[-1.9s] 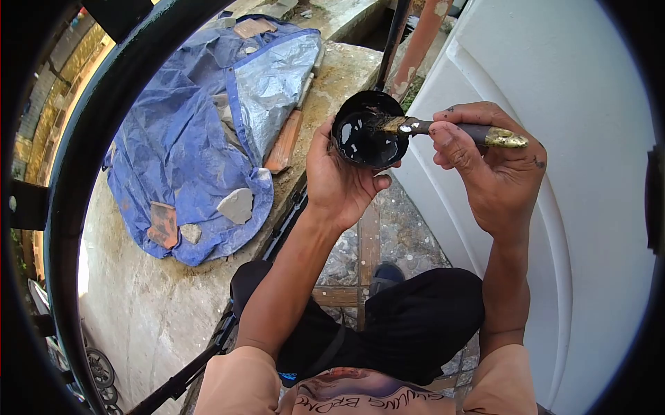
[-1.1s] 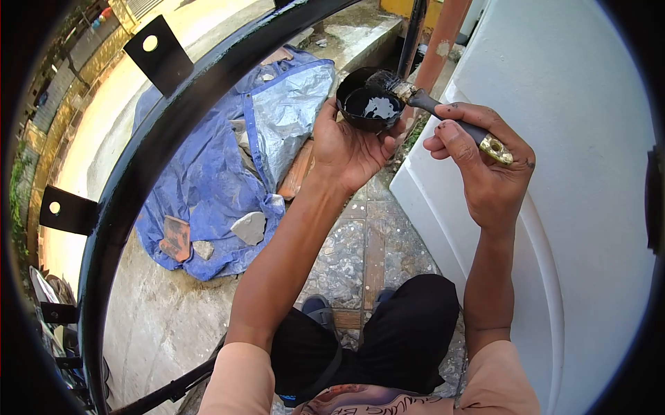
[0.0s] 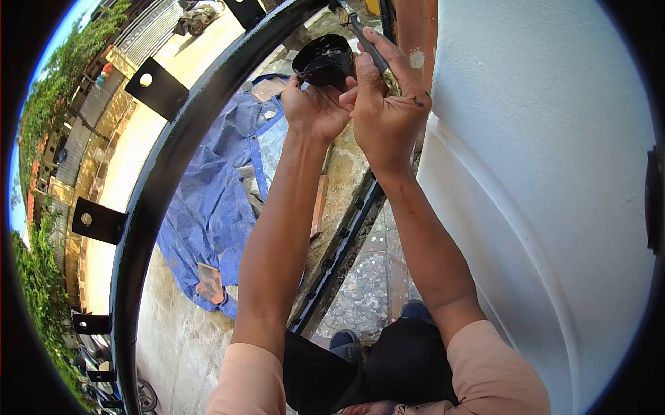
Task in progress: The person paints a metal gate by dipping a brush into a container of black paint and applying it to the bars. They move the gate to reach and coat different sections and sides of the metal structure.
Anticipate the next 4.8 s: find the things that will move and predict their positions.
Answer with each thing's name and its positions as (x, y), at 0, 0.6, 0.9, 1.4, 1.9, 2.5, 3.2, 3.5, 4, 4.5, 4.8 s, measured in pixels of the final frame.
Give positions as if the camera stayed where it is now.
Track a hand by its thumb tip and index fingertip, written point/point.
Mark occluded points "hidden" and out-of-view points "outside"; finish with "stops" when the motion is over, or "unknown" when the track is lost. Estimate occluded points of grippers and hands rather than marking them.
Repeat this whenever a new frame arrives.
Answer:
small black paint container: (324, 61) (326, 54) (332, 56) (318, 54) (304, 77) (309, 89) (298, 112) (294, 120) (298, 184) (331, 265) (334, 270)
paintbrush with dark handle: (363, 35) (360, 39) (384, 36) (365, 31) (326, 83) (348, 70) (329, 105) (353, 103) (410, 187) (416, 200) (412, 209)
left hand: (302, 67)/(337, 50) (312, 59)/(340, 45) (310, 60)/(341, 44) (303, 61)/(327, 41) (289, 80)/(322, 63) (292, 92)/(322, 77) (283, 118)/(313, 108) (277, 127)/(308, 106) (281, 175)/(307, 157) (315, 260)/(345, 245) (315, 263)/(347, 249)
right hand: (361, 62)/(362, 37) (356, 58)/(357, 37) (371, 49)/(374, 32) (361, 29)/(360, 3) (334, 107)/(337, 75) (354, 88)/(360, 64) (327, 134)/(331, 99) (337, 126)/(336, 88) (406, 195)/(400, 165) (447, 221)/(427, 201) (444, 229)/(430, 205)

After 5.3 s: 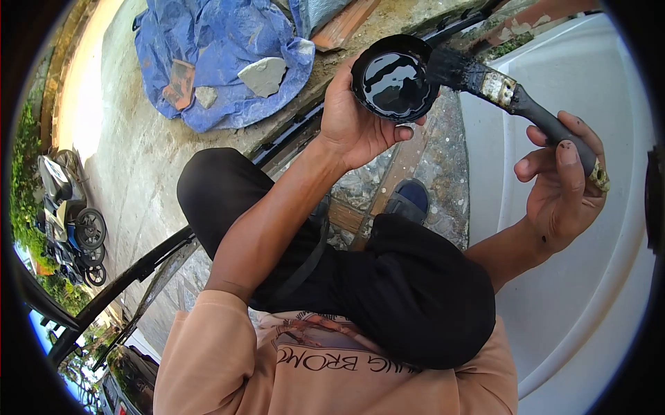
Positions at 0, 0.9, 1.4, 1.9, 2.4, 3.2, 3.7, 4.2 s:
small black paint container: (395, 79) (410, 37) outside outside outside outside outside outside
paintbrush with dark handle: (523, 106) (555, 74) hidden hidden hidden hidden hidden hidden
left hand: (359, 52)/(421, 65) (378, 11)/(451, 33) outside outside outside outside outside outside
right hand: (568, 149)/(564, 110) (601, 142)/(597, 93) unknown

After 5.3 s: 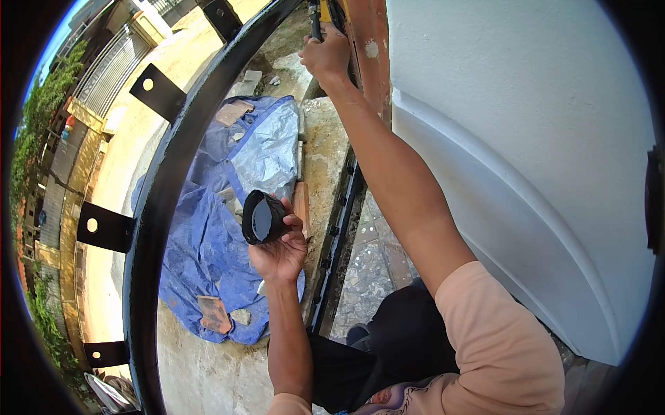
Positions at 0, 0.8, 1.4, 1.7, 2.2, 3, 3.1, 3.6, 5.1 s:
small black paint container: (266, 218) (266, 242) (294, 260) (294, 262) (297, 262) (293, 277) (298, 264) (295, 267) (283, 239)
paintbrush with dark handle: (316, 21) (287, 102) (234, 164) (229, 189) (284, 160) (200, 293) (213, 280) (205, 307) (322, 27)
left hand: (256, 219)/(272, 194) (257, 244)/(273, 220) (284, 262)/(300, 241) (283, 264)/(300, 244) (289, 263)/(304, 243) (281, 267)/(307, 241) (279, 269)/(307, 243) (276, 273)/(294, 253) (271, 240)/(292, 217)
right hand: (312, 42)/(317, 28) (285, 125)/(282, 102) (277, 165)/(258, 155) (275, 179)/(253, 167) (288, 172)/(270, 158) (227, 302)/(204, 308) (225, 301)/(203, 306) (249, 298)/(225, 299) (316, 45)/(317, 42)

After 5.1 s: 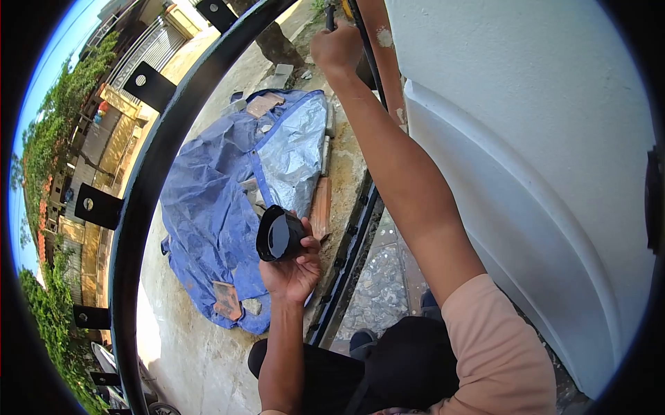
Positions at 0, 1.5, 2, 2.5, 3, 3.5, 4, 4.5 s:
small black paint container: (282, 234) (267, 230) (277, 229) (304, 218) (300, 214) (293, 193) (297, 187) (260, 212)
paintbrush with dark handle: (330, 17) (310, 51) (308, 88) (315, 211) (319, 202) (327, 193) (320, 163) (342, 16)
left hand: (270, 234)/(293, 212) (257, 231)/(278, 208) (260, 229)/(283, 212) (275, 220)/(308, 208) (270, 216)/(305, 203) (268, 202)/(296, 184) (274, 199)/(297, 179) (243, 219)/(266, 196)
right hand: (325, 35)/(327, 32) (312, 73)/(312, 59) (325, 112)/(326, 98) (334, 205)/(354, 197) (340, 207)/(352, 198) (352, 212)/(356, 197) (346, 178)/(340, 169) (331, 38)/(343, 32)

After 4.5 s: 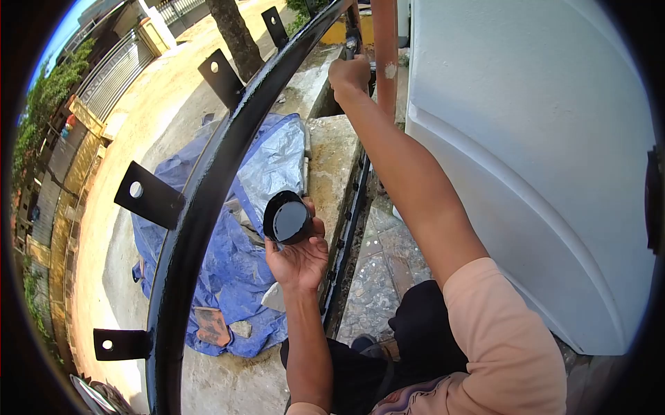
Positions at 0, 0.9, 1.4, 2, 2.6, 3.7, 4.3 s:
small black paint container: (288, 218) (285, 224) (290, 226) (291, 224) (294, 227) (295, 228) (288, 239)
paintbrush with dark handle: (351, 48) (355, 30) (358, 40) (356, 70) (350, 8) (353, 56) (359, 52)
left hand: (268, 226)/(295, 203) (267, 232)/(292, 209) (270, 233)/(297, 211) (274, 231)/(298, 209) (273, 232)/(299, 211) (276, 234)/(302, 213) (278, 243)/(295, 222)
right hand: (341, 66)/(349, 61) (351, 49)/(358, 41) (352, 59)/(361, 46) (358, 83)/(362, 71) (361, 15)/(363, 17) (362, 76)/(364, 68) (361, 61)/(351, 64)

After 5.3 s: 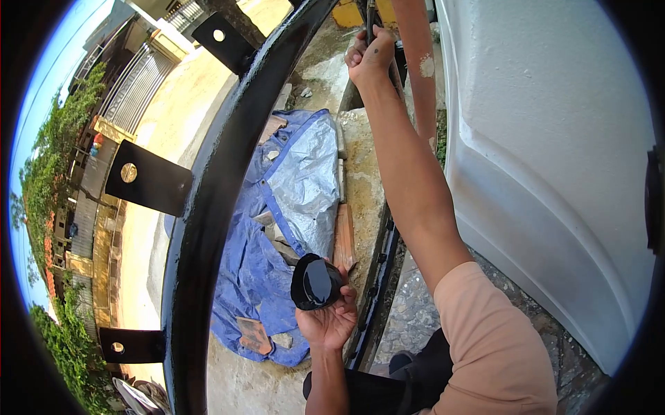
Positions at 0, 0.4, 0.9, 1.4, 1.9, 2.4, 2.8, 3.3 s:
small black paint container: (317, 282) (314, 281) (316, 276) (326, 274) (341, 271) (330, 290) (328, 287) (334, 290)
paintbrush with dark handle: (370, 21) (368, 18) (381, 22) (370, 21) (378, 51) (365, 14) (366, 6) (362, 22)
left hand: (302, 285)/(324, 261) (299, 285)/(320, 260) (302, 279)/(323, 255) (309, 277)/(333, 256) (327, 277)/(351, 254) (309, 295)/(338, 272) (307, 292)/(335, 270) (311, 294)/(340, 274)
right hand: (373, 26)/(359, 34) (371, 29)/(364, 40) (381, 28)/(372, 41) (374, 35)/(370, 46) (380, 65)/(381, 70) (369, 33)/(376, 22) (369, 22)/(376, 13) (369, 49)/(376, 33)

